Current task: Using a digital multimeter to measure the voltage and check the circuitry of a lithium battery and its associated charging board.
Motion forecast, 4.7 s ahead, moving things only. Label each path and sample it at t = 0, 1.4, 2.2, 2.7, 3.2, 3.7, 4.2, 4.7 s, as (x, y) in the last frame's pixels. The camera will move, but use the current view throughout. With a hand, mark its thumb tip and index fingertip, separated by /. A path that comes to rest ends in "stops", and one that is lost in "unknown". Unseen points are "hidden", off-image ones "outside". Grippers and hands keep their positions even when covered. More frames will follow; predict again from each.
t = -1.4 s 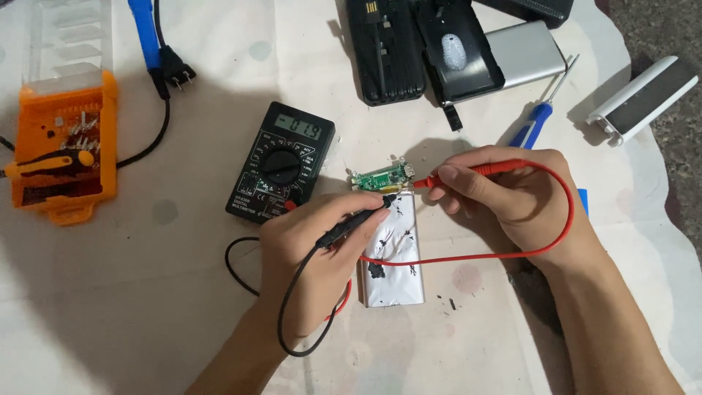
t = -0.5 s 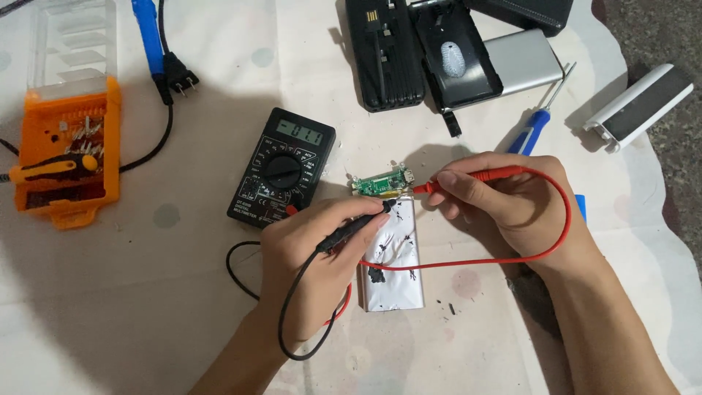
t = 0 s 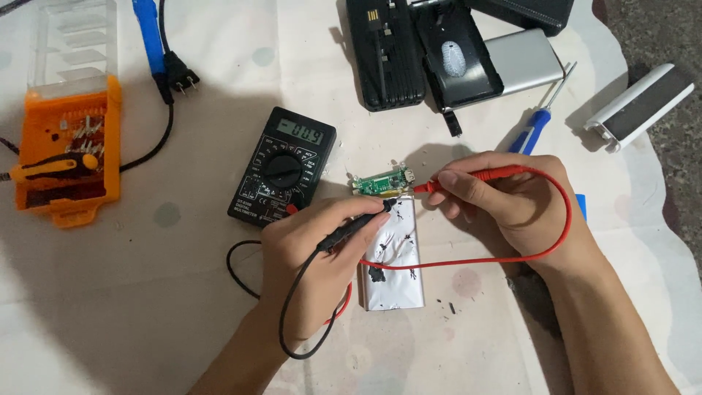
red multimeter probe: (472, 178) (473, 174) (473, 177) (481, 168) (477, 173) (475, 172) (493, 166) (434, 185)
black multimeter probe: (348, 229) (353, 227) (351, 227) (347, 228) (346, 227) (355, 224) (329, 219) (362, 223)
left hand: (383, 217)/(380, 204) (386, 216)/(379, 204) (383, 212)/(377, 203) (382, 210)/(375, 203) (382, 207)/(374, 201) (385, 206)/(380, 196) (350, 187)/(356, 184) (334, 204)/(372, 169)
right hand: (449, 174)/(438, 184) (454, 166)/(437, 179) (454, 168)/(440, 184) (462, 159)/(453, 183) (459, 165)/(448, 176) (455, 166)/(444, 181) (486, 133)/(466, 177) (389, 231)/(420, 203)

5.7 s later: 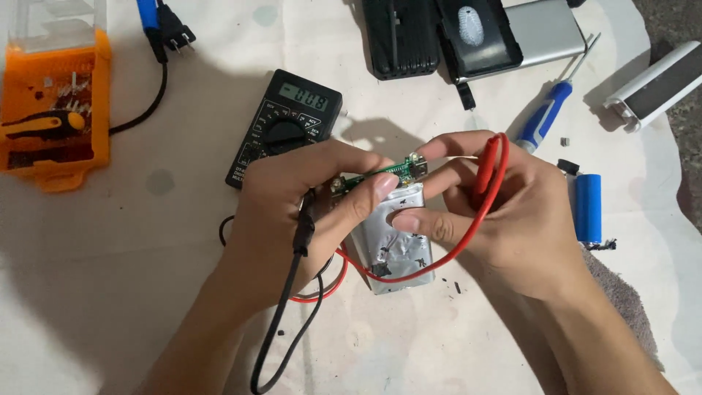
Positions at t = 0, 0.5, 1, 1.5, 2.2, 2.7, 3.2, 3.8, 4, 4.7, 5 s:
silver pouch battery with green circuit board: (393, 228) (394, 226) (392, 228) (390, 232) (390, 233) (393, 233) (391, 238) (381, 254) (382, 244) (386, 238) (391, 234)
red multimeter probe: (484, 178) (486, 167) (494, 173) (502, 185) (468, 172) (484, 181) (494, 199) (490, 293) (478, 278) (499, 217) (498, 233)
black multimeter probe: (305, 223) (298, 212) (294, 216) (284, 209) (283, 205) (285, 200) (291, 220) (325, 275) (313, 252) (304, 232) (308, 218)
strip of yellow tape: hidden hidden (408, 189) (405, 191) (417, 188) (415, 185) (422, 193) (401, 228) (393, 227) (407, 191) (402, 196)
left hand: (385, 183)/(387, 174) (389, 179)/(394, 167) (391, 183)/(394, 175) (388, 176)/(399, 179) (385, 172)/(403, 185) (378, 170)/(396, 180) (389, 184)/(400, 193) (402, 191)/(396, 187) (393, 185)/(395, 185) (380, 175)/(387, 180) (378, 170)/(386, 178)
right hand: (400, 223)/(423, 162) (405, 224)/(418, 161) (430, 188)/(427, 180) (416, 192)/(430, 187) (405, 206)/(411, 192) (422, 198)/(422, 184) (432, 208)/(437, 192) (403, 230)/(426, 223) (399, 224)/(414, 226) (420, 199)/(424, 179) (422, 201)/(420, 198)

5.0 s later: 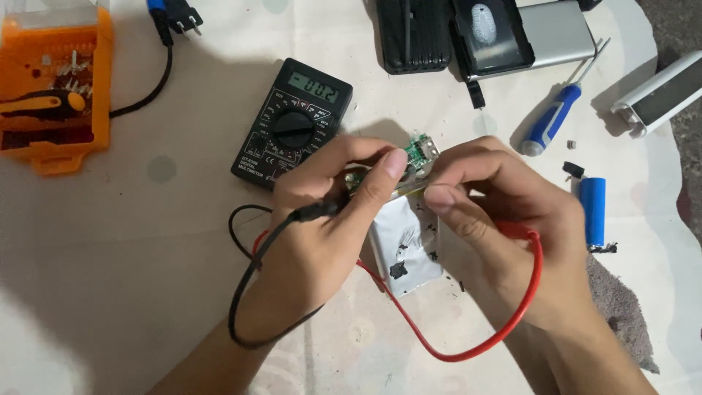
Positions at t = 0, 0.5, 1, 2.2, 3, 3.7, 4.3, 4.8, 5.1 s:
silver pouch battery with green circuit board: (406, 228) (421, 204) (401, 187) (431, 226) (414, 199) (385, 174) stops
red multimeter probe: (512, 230) (519, 243) (471, 304) (530, 147) (519, 141) (482, 140) (470, 180) (486, 172) (489, 171)
black multimeter probe: (320, 210) (348, 223) (335, 198) (349, 222) (309, 199) (294, 193) (294, 187) stops
strip of yellow tape: (417, 190) (442, 169) hidden hidden hidden hidden hidden (436, 177) (433, 180)
left hand: (395, 162)/(401, 171) (417, 193)/(397, 216) (396, 166)/(371, 210) (432, 217)/(435, 161) (400, 186)/(400, 157) (370, 148)/(357, 144) (371, 148)/(341, 141) (362, 142)/(341, 178) (371, 147)/(362, 144)
right hand: (435, 196)/(433, 194) (468, 178)/(468, 175) (426, 269)/(403, 264) (480, 162)/(460, 172) (474, 139)/(469, 163) (469, 121)/(478, 143) (438, 188)/(438, 173) (474, 182)/(457, 165) (478, 180)/(480, 186)

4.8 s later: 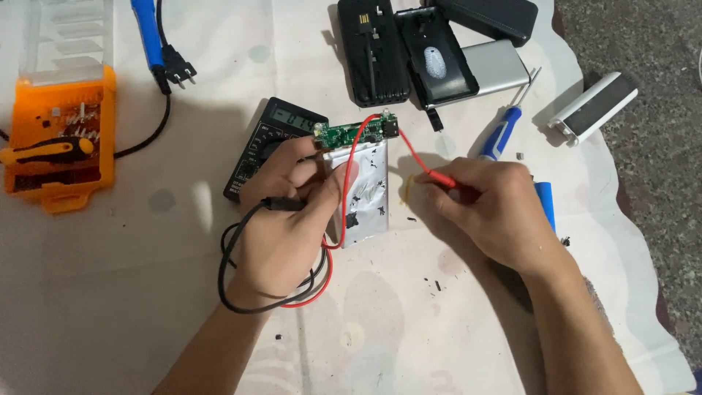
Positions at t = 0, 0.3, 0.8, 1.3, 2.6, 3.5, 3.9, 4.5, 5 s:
silver pouch battery with green circuit board: (361, 188) (359, 188) (360, 189) (361, 189) (392, 233) (391, 232) (392, 230) (391, 217) (384, 214)
red multimeter probe: (448, 182) (451, 182) (445, 188) (468, 165) (502, 172) (498, 182) (491, 184) (508, 155) (473, 189)
black multimeter probe: (285, 204) (285, 203) (285, 203) (289, 204) (324, 229) (322, 229) (325, 228) (318, 219) (309, 219)
left hand: (338, 162)/(323, 193) (346, 165)/(338, 164) (347, 166)/(333, 161) (351, 166)/(334, 166) (396, 210)/(397, 196) (397, 210)/(397, 208) (397, 210)/(400, 201) (385, 195)/(377, 174) (380, 185)/(356, 194)
right hand: (438, 191)/(423, 178) (443, 190)/(445, 195) (438, 172)/(425, 168) (440, 164)/(457, 174) (446, 163)/(437, 159) (442, 174)/(443, 167) (439, 177)/(439, 168) (466, 139)/(441, 143) (421, 200)/(414, 192)

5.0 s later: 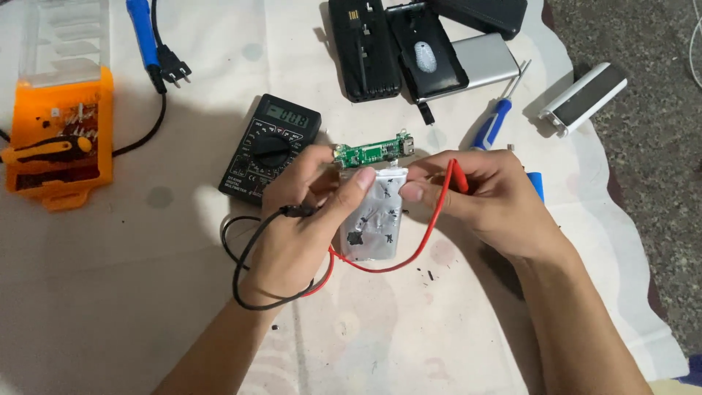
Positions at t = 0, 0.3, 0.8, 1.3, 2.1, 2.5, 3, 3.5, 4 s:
silver pouch battery with green circuit board: (373, 205) (368, 215) (365, 216) (363, 218) (360, 218) (363, 218) (370, 218) (373, 221) (373, 225)
red multimeter probe: (460, 179) (456, 191) (451, 192) (447, 192) (440, 190) (439, 191) (450, 179) stops
black multimeter probe: (299, 211) (294, 210) (290, 218) (287, 219) (283, 215) (297, 218) (313, 223) (314, 231) (314, 234)
left hand: (368, 176)/(346, 187) (370, 185)/(368, 157) (361, 181)/(369, 188) (359, 179)/(372, 163) (357, 179)/(367, 173) (363, 188)/(366, 166) (369, 191)/(374, 177) (372, 198)/(377, 187) (376, 199)/(381, 192)
right hand: (410, 191)/(403, 184) (404, 206)/(394, 187) (401, 206)/(393, 186) (393, 203)/(379, 190) (389, 198)/(377, 195) (389, 200)/(375, 188) (393, 195)/(388, 179) (393, 202)/(397, 198) (391, 200)/(392, 194)

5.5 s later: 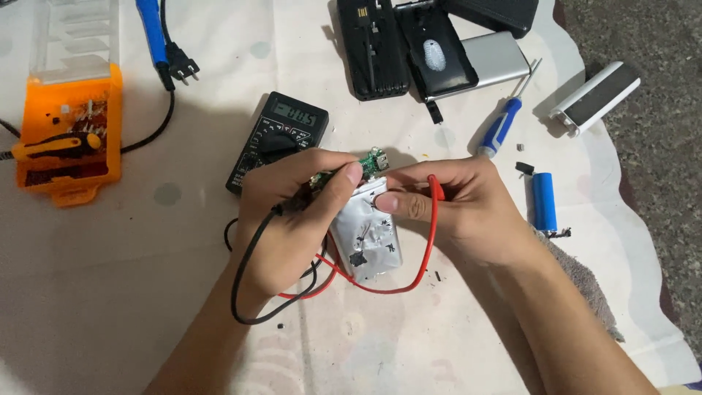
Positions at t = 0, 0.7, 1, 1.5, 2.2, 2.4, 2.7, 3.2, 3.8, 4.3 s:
silver pouch battery with green circuit board: (364, 223) (366, 221) (366, 222) (367, 224) (366, 226) (367, 227) (366, 231) (368, 232) stops
red multimeter probe: (437, 189) (434, 187) (434, 191) (500, 188) (460, 197) (452, 199) (450, 201) (462, 199) (454, 193) (455, 190)
left hand: (352, 170)/(365, 170) (362, 190)/(363, 172) (363, 185)/(362, 175) (363, 184)/(359, 177) (362, 183)/(362, 175) (360, 186)/(364, 168) (363, 191)/(363, 176) stops
right hand: (382, 204)/(373, 194) (380, 201)/(364, 187) (378, 204)/(365, 190) (456, 161)/(433, 173) (403, 181)/(399, 182) (398, 189)/(394, 187) (396, 191)/(392, 192) (405, 184)/(400, 196) (402, 185)/(395, 193) (407, 188)/(396, 190)

